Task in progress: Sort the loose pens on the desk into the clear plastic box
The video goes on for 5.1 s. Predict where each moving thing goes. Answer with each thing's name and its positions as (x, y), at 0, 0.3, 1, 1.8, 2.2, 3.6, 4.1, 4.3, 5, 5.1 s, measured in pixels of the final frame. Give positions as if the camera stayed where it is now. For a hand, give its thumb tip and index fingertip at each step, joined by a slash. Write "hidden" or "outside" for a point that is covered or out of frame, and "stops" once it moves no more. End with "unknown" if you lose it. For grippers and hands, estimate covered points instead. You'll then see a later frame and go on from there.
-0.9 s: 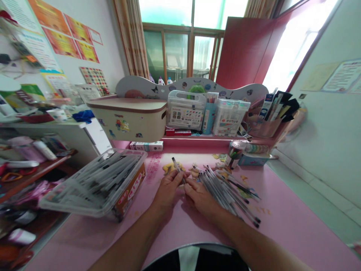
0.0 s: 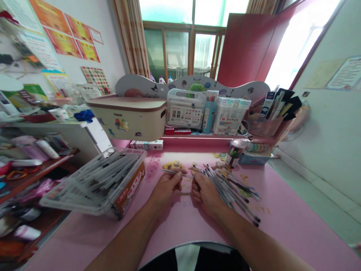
translucent gel pen with black tip: (175, 173) (174, 173) (172, 171) (169, 171) (170, 171) (178, 184) (187, 199) (187, 194) hidden hidden
left hand: (184, 174)/(185, 172) (181, 170)/(183, 173) (180, 169)/(182, 173) (176, 167)/(176, 171) (175, 167)/(177, 170) (184, 181)/(182, 176) (191, 193)/(192, 182) (190, 190)/(192, 181) unknown
right hand: (193, 172)/(195, 182) (193, 172)/(193, 183) (189, 178)/(191, 180) (188, 181)/(191, 182) (190, 187)/(189, 182) (195, 181)/(194, 179) (193, 189)/(186, 182) (197, 180)/(193, 176) (195, 183)/(191, 179) (195, 183)/(191, 179)

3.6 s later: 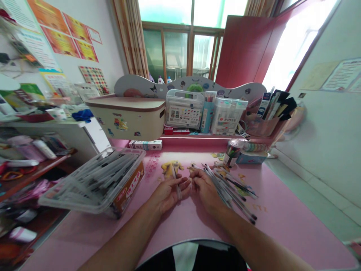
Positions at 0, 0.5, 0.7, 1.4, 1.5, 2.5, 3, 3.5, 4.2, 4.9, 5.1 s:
translucent gel pen with black tip: (177, 183) (185, 198) (185, 193) hidden hidden hidden hidden hidden hidden hidden hidden
left hand: (182, 180)/(180, 176) (190, 192)/(190, 182) (189, 189)/(190, 180) unknown
right hand: (193, 180)/(192, 179) (191, 188)/(184, 181) (195, 179)/(191, 175) (193, 182)/(190, 178) (193, 182)/(189, 179) (193, 184)/(188, 181) (192, 188)/(185, 187) (220, 172)/(219, 177) (214, 174)/(207, 170) (215, 174)/(214, 175) (210, 173)/(209, 174)

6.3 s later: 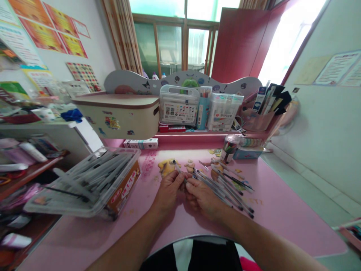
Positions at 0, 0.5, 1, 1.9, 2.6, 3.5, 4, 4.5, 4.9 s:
translucent gel pen with black tip: (180, 173) (181, 174) (179, 173) (177, 184) (178, 175) (170, 170) (172, 170) stops
left hand: (187, 173)/(187, 177) (186, 173)/(188, 174) (186, 173)/(184, 174) (180, 169)/(177, 165) (185, 175)/(183, 169) (181, 168)/(182, 169) (182, 170)/(182, 170) stops
right hand: (184, 183)/(187, 188) (185, 182)/(189, 189) (184, 183)/(189, 190) (207, 164)/(202, 165) (215, 171)/(213, 171) (186, 175)/(191, 177) (190, 173)/(191, 175) unknown

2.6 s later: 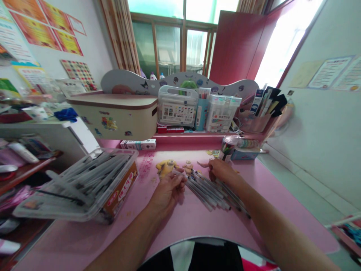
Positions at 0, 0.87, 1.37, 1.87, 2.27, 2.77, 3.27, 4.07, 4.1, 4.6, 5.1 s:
translucent gel pen with black tip: (176, 176) (168, 172) (171, 172) (173, 172) (172, 172) (165, 170) (167, 177) (177, 184) (178, 186) (184, 193) (183, 192)
left hand: (183, 176)/(182, 170) (179, 169)/(180, 170) (180, 171)/(180, 171) (182, 172)/(181, 172) (181, 172)/(181, 171) (175, 168)/(175, 169) (161, 168)/(160, 163) (177, 174)/(179, 172) (178, 174)/(180, 173) (186, 180)/(189, 177) (183, 178)/(186, 175)
right hand: (213, 172)/(211, 172) (185, 177)/(189, 178) (188, 175)/(189, 176) unknown

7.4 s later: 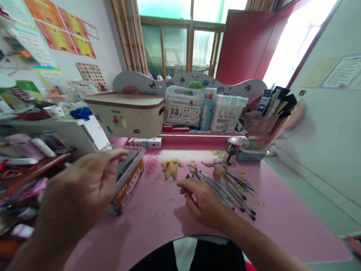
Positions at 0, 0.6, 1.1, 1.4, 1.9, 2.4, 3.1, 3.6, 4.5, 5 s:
translucent gel pen with black cap: hidden (230, 175) (222, 175) (178, 177) (176, 179) (183, 174) (180, 168) stops
right hand: (190, 195)/(178, 188) (234, 181)/(235, 182) (223, 180)/(223, 184) (187, 184)/(186, 182) (195, 182)/(190, 173) (192, 173)/(185, 172) (190, 176)/(183, 177) (184, 179)/(175, 179) (183, 177)/(175, 180) (182, 181)/(186, 186)

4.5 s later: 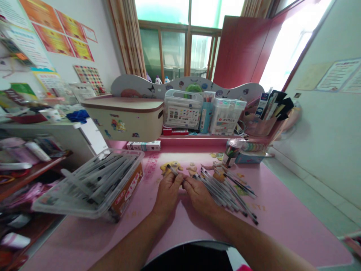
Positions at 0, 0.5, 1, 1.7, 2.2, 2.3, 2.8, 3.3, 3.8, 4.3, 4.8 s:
right hand: (183, 181)/(175, 185) (182, 185)/(186, 190) (182, 183)/(183, 185) (183, 182)/(188, 190) (181, 183)/(184, 190) (182, 183)/(185, 193) (183, 181)/(186, 190) (182, 185)/(187, 195) (184, 181)/(185, 193) stops

